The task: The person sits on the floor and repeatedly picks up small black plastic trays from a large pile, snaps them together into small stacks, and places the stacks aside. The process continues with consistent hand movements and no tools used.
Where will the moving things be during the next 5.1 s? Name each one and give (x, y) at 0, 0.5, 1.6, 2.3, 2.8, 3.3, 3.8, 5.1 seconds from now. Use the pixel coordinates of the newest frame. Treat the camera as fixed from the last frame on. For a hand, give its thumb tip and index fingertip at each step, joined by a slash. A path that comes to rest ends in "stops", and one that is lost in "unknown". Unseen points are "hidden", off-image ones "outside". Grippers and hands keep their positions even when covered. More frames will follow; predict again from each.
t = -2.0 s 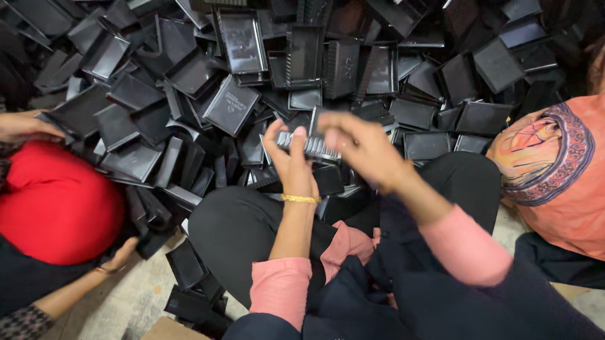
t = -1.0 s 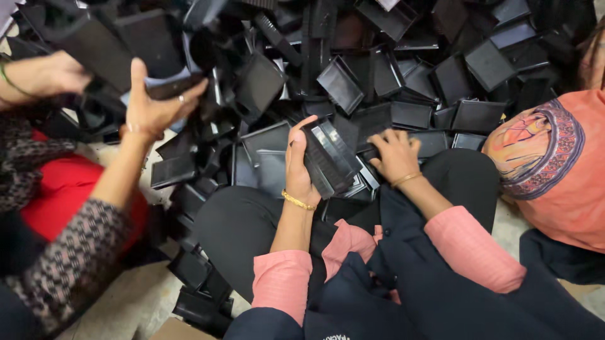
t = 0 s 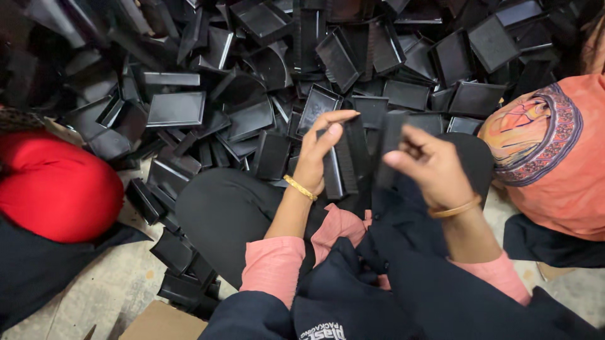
stack of black plastic trays: (342, 159) (344, 149) (320, 155) (343, 157) (351, 172) (361, 171) (367, 161) hidden
black plastic tray: hidden hidden hidden (405, 129) (396, 149) (389, 155) hidden hidden
left hand: (338, 128)/(352, 116) (329, 118)/(334, 108) (317, 124)/(314, 107) (338, 143)/(337, 116) (355, 152)/(362, 124) (365, 159)/(372, 129) (353, 134)/(357, 118) (321, 110)/(317, 77)
right hand: (382, 160)/(384, 126) (346, 184)/(364, 131) (358, 107)/(363, 93) (402, 115)/(408, 109) (413, 136)/(416, 121) (387, 176)/(404, 132) (365, 198)/(409, 138) (474, 15)/outside

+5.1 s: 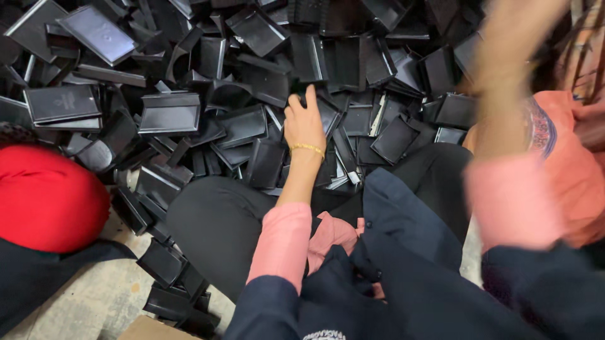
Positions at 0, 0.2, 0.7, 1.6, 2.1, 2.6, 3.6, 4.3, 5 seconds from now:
stack of black plastic trays: (323, 113) (314, 111) (319, 149) (329, 140) (288, 155) (327, 151) (344, 172) (363, 160) (333, 155)
black plastic tray: hidden (337, 147) (354, 136) hidden hidden hidden hidden hidden hidden
left hand: (312, 119)/(308, 87) (297, 108)/(287, 76) (281, 113)/(313, 102) (276, 115)/(286, 118) (258, 116)/(255, 101) (311, 122)/(316, 117) (338, 147)/(349, 129) (333, 133)/(343, 131) (313, 125)/(323, 116)
right hand: (458, 34)/outside (339, 140)/(352, 113) (350, 162)/(358, 133) (330, 164)/(343, 148) (330, 150)/(333, 143) (363, 125)/(364, 110) (360, 193)/(375, 151) (354, 189)/(379, 153) (361, 85)/(375, 69)

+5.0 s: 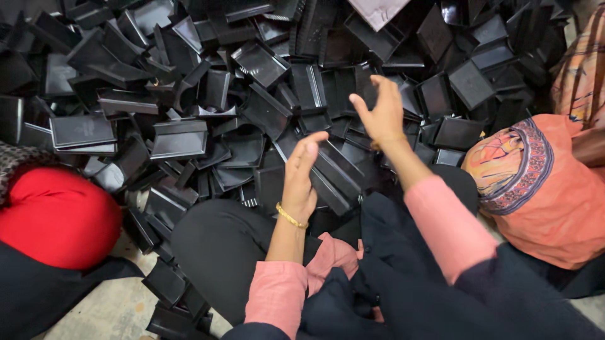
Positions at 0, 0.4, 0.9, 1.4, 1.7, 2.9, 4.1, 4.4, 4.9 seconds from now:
stack of black plastic trays: (333, 178) (359, 190) (347, 187) (360, 200) (362, 205) (362, 184) hidden hidden hidden
black plastic tray: hidden hidden hidden (406, 173) (394, 186) hidden hidden hidden hidden
left hand: (314, 149)/(323, 140) (356, 165)/(354, 144) (345, 166)/(343, 143) (363, 179)/(370, 156) (369, 185)/(376, 159) (346, 159)/(352, 149) (297, 145)/(318, 139) (295, 147)/(316, 143) (339, 167)/(322, 146)
right hand: (360, 109)/(374, 94) (384, 161)/(379, 150) (403, 155)/(416, 150) (400, 189)/(408, 164) (394, 201)/(403, 166) (367, 227)/(394, 172) (481, 16)/outside (350, 158)/(352, 131) (372, 182)/(367, 170)

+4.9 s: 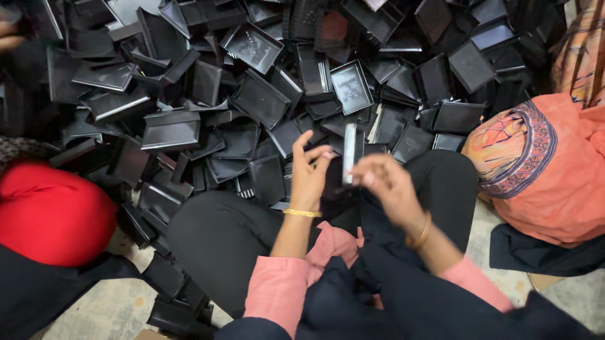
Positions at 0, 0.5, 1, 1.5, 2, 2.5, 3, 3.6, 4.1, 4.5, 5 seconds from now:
stack of black plastic trays: (351, 153) (341, 151) (328, 144) (327, 154) (339, 170) (340, 184) (297, 158) (318, 167) (330, 166) (337, 177) (346, 176)
black plastic tray: hidden hidden hidden hidden hidden hidden hidden (362, 152) (365, 158) (360, 170) hidden
left hand: (337, 155)/(318, 134) (331, 149)/(330, 136) (340, 154)/(322, 140) (314, 136)/(317, 116) (327, 143)/(330, 129) (306, 137)/(311, 154) (284, 136)/(275, 123) (307, 136)/(311, 131) (319, 136)/(327, 130) (337, 145)/(345, 140) (325, 142)/(330, 144)
right hand: (371, 169)/(365, 157) (396, 152)/(418, 117) (367, 156)/(373, 135) (347, 179)/(358, 136) (348, 192)/(343, 154) (348, 191)/(355, 168) (351, 120)/(358, 108) (362, 175)/(358, 138) (364, 177)/(376, 156) (356, 192)/(360, 155) (348, 206)/(360, 161)

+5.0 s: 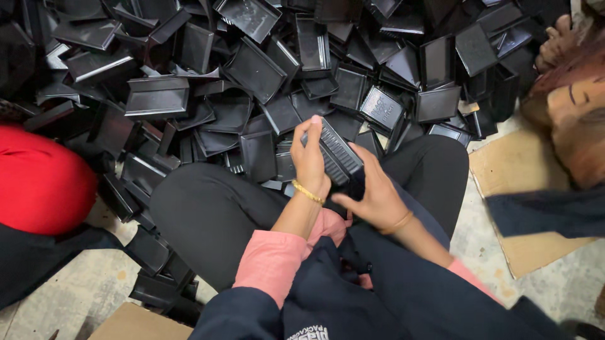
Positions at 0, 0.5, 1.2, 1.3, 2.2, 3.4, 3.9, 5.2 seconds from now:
stack of black plastic trays: (338, 158) (333, 155) (340, 173) (333, 168) (339, 167) (532, 22) hidden hidden
left hand: (319, 122)/(325, 124) (315, 117)/(322, 124) (342, 141)/(350, 124) (335, 142)/(338, 118) (347, 150)/(351, 110) (281, 111)/(298, 90) (297, 106)/(314, 102) (284, 117)/(302, 103)
right hand: (339, 187)/(353, 143) (335, 170)/(355, 135) (367, 179)/(359, 159) (367, 177)/(358, 163) (380, 151)/(379, 119) (451, 84)/outside unknown

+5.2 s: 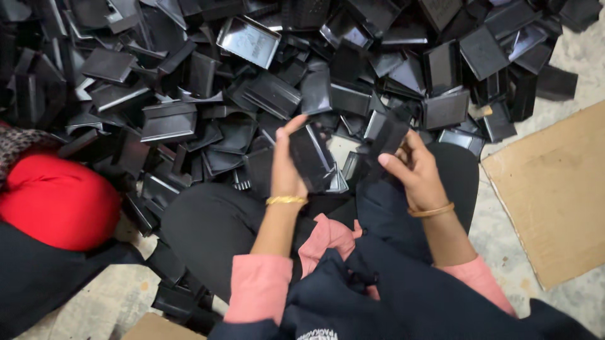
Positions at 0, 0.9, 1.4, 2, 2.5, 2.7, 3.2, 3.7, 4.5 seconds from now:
stack of black plastic trays: (310, 156) (336, 177) (305, 162) (310, 164) (303, 158) (320, 168) (344, 178) (344, 175) (345, 174)
black plastic tray: hidden hidden hidden hidden hidden (356, 122) (388, 140) (393, 156) (364, 164)
left hand: (287, 132)/(305, 117) (297, 134)/(310, 145) (293, 140)/(288, 121) (301, 135)/(301, 125) (290, 134)/(283, 118) (320, 134)/(320, 123) (361, 150)/(363, 158) (356, 159)/(349, 131) (347, 158)/(354, 138)
right hand: (371, 157)/(383, 124) (346, 188)/(357, 171) (372, 151)/(381, 99) (345, 149)/(337, 144) (362, 135)/(351, 105) (368, 143)/(366, 107) (392, 129)/(379, 134) (406, 143)/(371, 139) (358, 184)/(371, 149)

